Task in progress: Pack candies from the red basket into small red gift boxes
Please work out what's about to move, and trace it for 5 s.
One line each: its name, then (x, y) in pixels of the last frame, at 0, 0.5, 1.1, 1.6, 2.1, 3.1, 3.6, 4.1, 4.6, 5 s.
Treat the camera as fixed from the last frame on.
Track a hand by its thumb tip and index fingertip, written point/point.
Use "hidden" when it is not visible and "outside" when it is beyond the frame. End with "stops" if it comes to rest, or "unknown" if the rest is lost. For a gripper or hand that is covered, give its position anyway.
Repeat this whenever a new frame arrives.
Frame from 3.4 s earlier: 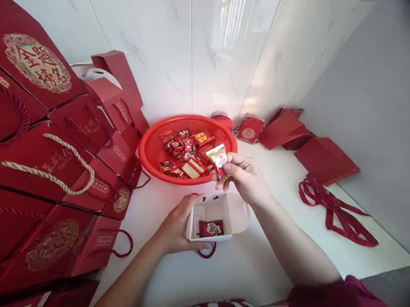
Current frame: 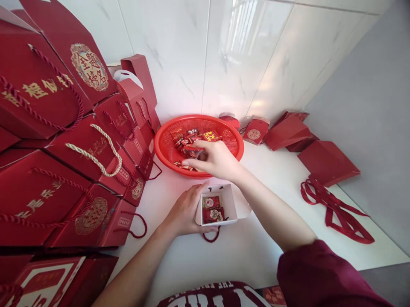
small dark red candy: (194, 152) (231, 185) (237, 182) (239, 185) (240, 185) (239, 183) (241, 181) stops
left hand: (216, 233)/(208, 182) (215, 227)/(208, 181) stops
right hand: (182, 164)/(190, 157) (236, 193)/(227, 179) (234, 189)/(239, 172) (236, 192)/(238, 181) (237, 191)/(239, 180) (237, 190)/(238, 179) (240, 186)/(240, 174) stops

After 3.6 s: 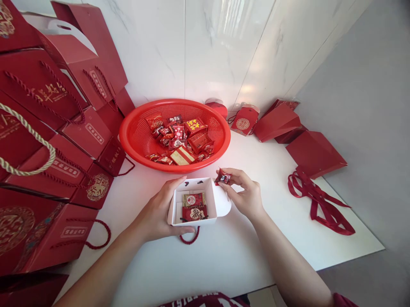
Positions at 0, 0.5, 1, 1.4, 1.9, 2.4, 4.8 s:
small dark red candy: (224, 177) (223, 177) (224, 179) (224, 176) (229, 173) (197, 196) (182, 211)
left hand: (191, 231)/(184, 178) (192, 231)/(185, 178) (192, 231)/(185, 178) (191, 231)/(184, 177) (191, 231)/(184, 178) (192, 232)/(186, 180) (193, 240)/(186, 181)
right hand: (222, 184)/(222, 170) (220, 185)/(220, 170) (221, 185)/(221, 172) (222, 182)/(223, 170) (224, 179)/(230, 166) (198, 208)/(194, 196) unknown

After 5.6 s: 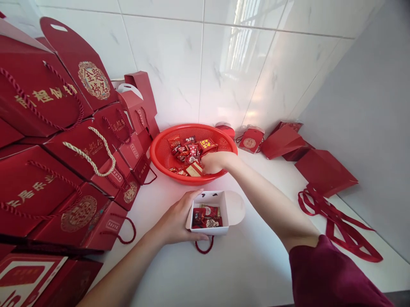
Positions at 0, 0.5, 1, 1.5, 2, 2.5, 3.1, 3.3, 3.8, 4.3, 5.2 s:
orange-red candy with gold lettering: hidden hidden hidden (197, 160) (210, 186) (206, 190) (220, 189) (223, 191) (229, 206) (228, 208) (218, 187)
pale gold candy packet with red stripe: (195, 170) (176, 158) stops
right hand: (205, 171)/(209, 173) (200, 167)/(196, 167) (204, 181)/(201, 179) (200, 164)/(191, 160) (212, 187)/(217, 175) (211, 188)/(212, 186) (224, 197)/(217, 184) (227, 197)/(216, 188) (238, 211)/(220, 206) (218, 200)/(213, 201) (218, 181)/(213, 193)

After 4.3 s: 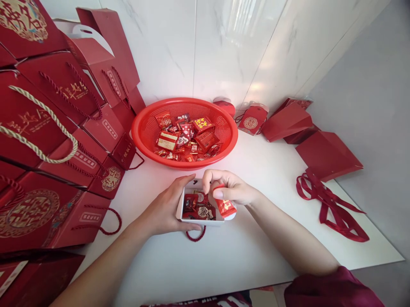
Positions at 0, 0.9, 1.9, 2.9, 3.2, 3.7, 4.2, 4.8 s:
small red gift box with white interior and cord handles: (201, 203) (201, 203) (204, 213) (203, 207) (207, 217) (203, 232) stops
gold candy packet with round pink label: (201, 197) (200, 197) (205, 198) (203, 202) (212, 210) hidden hidden hidden
small dark red candy: (190, 202) (189, 202) (193, 203) (189, 207) (196, 213) hidden hidden hidden
orange-red candy with gold lettering: (225, 203) (213, 178) (223, 174) hidden hidden hidden hidden hidden
red candy packet with cream emblem: (205, 211) (204, 212) (205, 213) (204, 218) (213, 228) hidden hidden hidden
left hand: (199, 231)/(196, 179) (199, 230)/(195, 177) (199, 234)/(202, 188) (175, 227)/(186, 189) (193, 260)/(191, 174) (190, 210)/(195, 187) (193, 198)/(198, 185) (195, 216)/(205, 199)
right hand: (214, 195)/(207, 194) (213, 171)/(207, 184) (223, 178)/(232, 175) (231, 236)/(215, 180) (231, 264)/(220, 177) (216, 248)/(211, 213) (216, 249)/(211, 210) (217, 236)/(206, 210)

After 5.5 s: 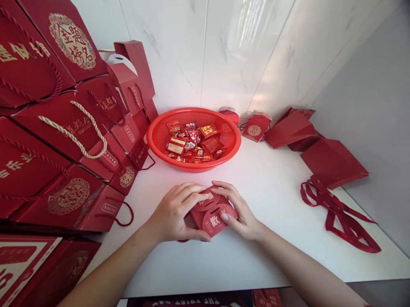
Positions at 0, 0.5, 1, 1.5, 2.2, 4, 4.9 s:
small red gift box with white interior and cord handles: (211, 212) (210, 198) (207, 197) (197, 199) (153, 226) (163, 117) (164, 112)
red plastic basket of candies: (193, 140) (193, 140) (193, 140) (193, 140) (229, 183) (231, 185) (205, 174)
pale gold candy packet with red stripe: (176, 145) (176, 145) (176, 145) (176, 145) (199, 181) (204, 173) (186, 161)
left hand: (211, 241)/(210, 197) (208, 216)/(215, 189) (200, 207)/(211, 192) (205, 215)/(211, 191) (156, 239)/(154, 220) (172, 119)/(170, 111) (176, 116)/(179, 116)
right hand: (221, 216)/(213, 191) (221, 206)/(214, 186) (219, 218)/(211, 195) (221, 185)/(212, 173) (262, 225)/(236, 199) (278, 156)/(281, 168) (260, 174)/(250, 167)

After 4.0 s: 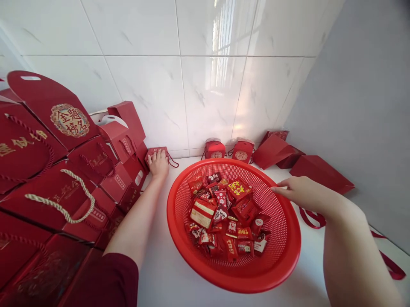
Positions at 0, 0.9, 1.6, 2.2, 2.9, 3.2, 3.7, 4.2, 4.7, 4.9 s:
red plastic basket of candies: (232, 223) (201, 217) (188, 193) (186, 187) stops
red gift bag with oval window: (322, 174) (322, 174) (322, 174) (315, 166) (220, 263) (233, 275) (235, 285) (226, 278) (204, 261) (196, 267)
pale gold candy packet with red stripe: (202, 212) (181, 205) (172, 196) (175, 198) hidden hidden hidden hidden hidden hidden
left hand: (166, 158)/(163, 151) (167, 162)/(171, 159) (172, 178)/(170, 179) (176, 164)/(175, 157) (206, 236)/(208, 216) (213, 236)/(196, 254) (233, 251)/(224, 252) (210, 235)/(202, 246) (200, 222)/(188, 235) (191, 233)/(180, 249)
right hand: (270, 186)/(277, 196) (255, 211)/(246, 202) (279, 170)/(279, 158) (333, 161)/(339, 167) (248, 243)/(223, 225) (244, 255)/(231, 246) (240, 256)/(235, 262) (239, 282)/(218, 253) (219, 224)/(222, 239) (219, 233)/(215, 238)

